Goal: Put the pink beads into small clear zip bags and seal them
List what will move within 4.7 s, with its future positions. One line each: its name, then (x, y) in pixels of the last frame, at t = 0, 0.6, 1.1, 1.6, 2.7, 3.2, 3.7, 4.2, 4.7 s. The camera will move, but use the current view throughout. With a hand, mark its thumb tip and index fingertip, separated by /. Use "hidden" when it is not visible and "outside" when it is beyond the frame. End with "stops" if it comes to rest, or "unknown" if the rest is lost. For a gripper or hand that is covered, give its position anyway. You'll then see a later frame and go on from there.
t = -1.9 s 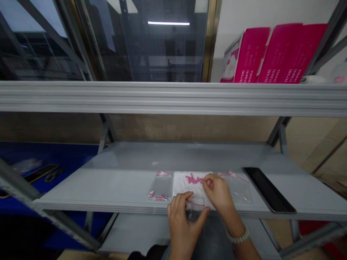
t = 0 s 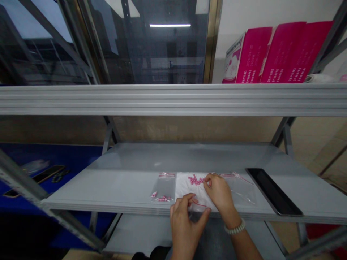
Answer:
small clear zip bag: (198, 211) (198, 211) (198, 211) (201, 215) (194, 217) (173, 205) (164, 187) stops
left hand: (203, 209)/(195, 197) (203, 208)/(195, 197) (203, 208)/(196, 197) (202, 213)/(197, 200) (188, 201)/(192, 210) (163, 189)/(166, 194) (155, 169)/(158, 172) (219, 189)/(223, 184) (218, 186)/(226, 187)
right hand: (208, 182)/(204, 183) (208, 180)/(202, 179) (204, 192)/(204, 200) (207, 205)/(209, 204) (197, 203)/(196, 206) (176, 189)/(177, 189) (175, 173)/(174, 171) (257, 201)/(245, 185) (257, 198)/(249, 194)

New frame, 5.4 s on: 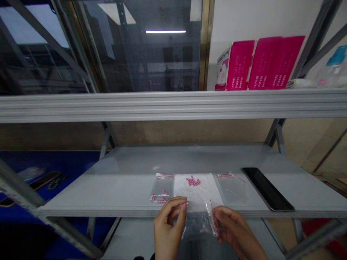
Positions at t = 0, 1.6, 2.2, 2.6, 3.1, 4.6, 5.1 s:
small clear zip bag: (200, 220) (197, 231) (202, 240) (201, 229) (201, 214) stops
left hand: (185, 206)/(187, 204) (197, 235)/(197, 251) (214, 259)/(206, 213) (207, 243)/(206, 212) (214, 218)/(200, 200) (207, 217)/(198, 201) (205, 218)/(198, 203)
right hand: (214, 212)/(213, 225) (193, 241)/(206, 248) (206, 241)/(214, 246) (213, 229)/(217, 235) (205, 180)/(201, 181) (201, 195)/(199, 197) (197, 187)/(197, 190)

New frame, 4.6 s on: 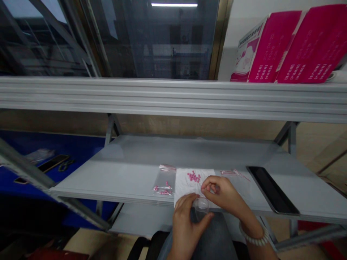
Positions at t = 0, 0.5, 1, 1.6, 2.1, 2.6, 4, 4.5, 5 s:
small clear zip bag: (201, 211) (201, 210) (200, 209) (201, 210) (201, 209) (201, 210) (204, 214) (209, 223) (207, 224)
left hand: (208, 211)/(200, 196) (206, 212)/(200, 198) (206, 209)/(200, 197) (206, 210)/(200, 198) (205, 210)/(200, 197) (204, 210)/(200, 198) (209, 214)/(201, 198) (205, 210)/(204, 214) (203, 209)/(204, 219)
right hand: (204, 190)/(201, 191) (199, 181)/(199, 183) (205, 182)/(201, 184) (204, 177)/(197, 176) (205, 176)/(198, 174) (205, 178)/(198, 177) (213, 210)/(213, 213) (216, 208)/(219, 209) (214, 215)/(213, 209)

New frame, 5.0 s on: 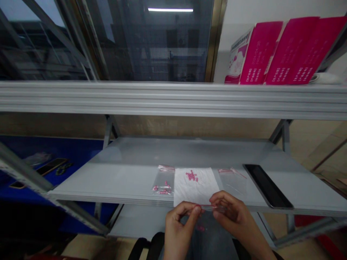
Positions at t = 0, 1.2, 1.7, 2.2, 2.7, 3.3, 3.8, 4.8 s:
small clear zip bag: (205, 219) (191, 213) (165, 196) (163, 180) stops
small clear zip bag: (234, 182) (234, 182) (234, 182) (234, 182) (233, 185) (233, 194) (208, 209) (205, 216)
left hand: (202, 205)/(203, 215) (183, 202)/(186, 209) (156, 179)/(158, 182) (158, 164)/(158, 165) (210, 184)/(214, 181) (213, 185)/(219, 188) (187, 196)/(192, 196) (206, 209)/(199, 224)
right hand: (212, 211)/(211, 206) (195, 203)/(195, 206) (174, 177)/(176, 184) (187, 175)/(184, 168) (248, 192)/(241, 184) (246, 197)/(233, 203) (219, 208)/(220, 218) (203, 219)/(206, 223)

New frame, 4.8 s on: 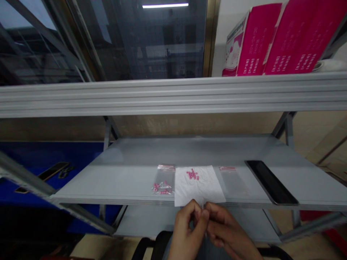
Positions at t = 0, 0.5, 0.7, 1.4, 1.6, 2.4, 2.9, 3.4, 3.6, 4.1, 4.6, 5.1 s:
small clear zip bag: (205, 217) (201, 219) (201, 221) (195, 215) (194, 212) (194, 209) (193, 208) (194, 208) (193, 208) (193, 209) (194, 213) (199, 220)
left hand: (207, 208)/(200, 224) (198, 214)/(200, 228) (194, 215)/(193, 223) (205, 216)/(197, 199) (205, 208)/(193, 195) (202, 205)/(192, 194) (202, 204)/(192, 193) (201, 202)/(192, 193) (202, 203)/(192, 194) (202, 202)/(192, 194) (200, 207)/(190, 200) (193, 206)/(194, 213)
right hand: (203, 220)/(207, 223) (199, 214)/(208, 228) (203, 213)/(211, 226) (204, 191)/(209, 203) (201, 179)/(201, 181) (200, 177)/(196, 178) (199, 180)/(197, 183) (199, 186)/(196, 187) (201, 180)/(196, 183) (199, 179)/(197, 182) (201, 207)/(201, 211) (208, 206)/(209, 206)

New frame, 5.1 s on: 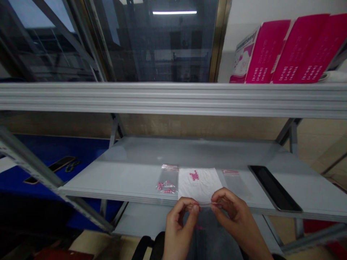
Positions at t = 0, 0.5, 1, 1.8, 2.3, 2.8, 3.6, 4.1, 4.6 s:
small clear zip bag: (204, 217) (203, 223) (200, 223) (166, 192) (167, 180) (169, 178) stops
small clear zip bag: (236, 183) (236, 183) (236, 183) (236, 183) (236, 183) (237, 187) (220, 206) (203, 209) (203, 216)
left hand: (198, 204)/(198, 211) (199, 210)/(203, 219) (194, 207)/(197, 217) (160, 175)/(160, 177) (160, 162)/(160, 163) (232, 193)/(236, 186) (207, 201)/(209, 202) (193, 206)/(197, 204) (203, 213)/(202, 232)
right hand: (212, 206)/(213, 206) (206, 211)/(206, 215) (204, 209)/(204, 215) (173, 174)/(174, 178) (203, 177)/(200, 176) (252, 199)/(241, 189) (234, 198)/(232, 209) (209, 209)/(214, 220) (205, 220)/(208, 227)

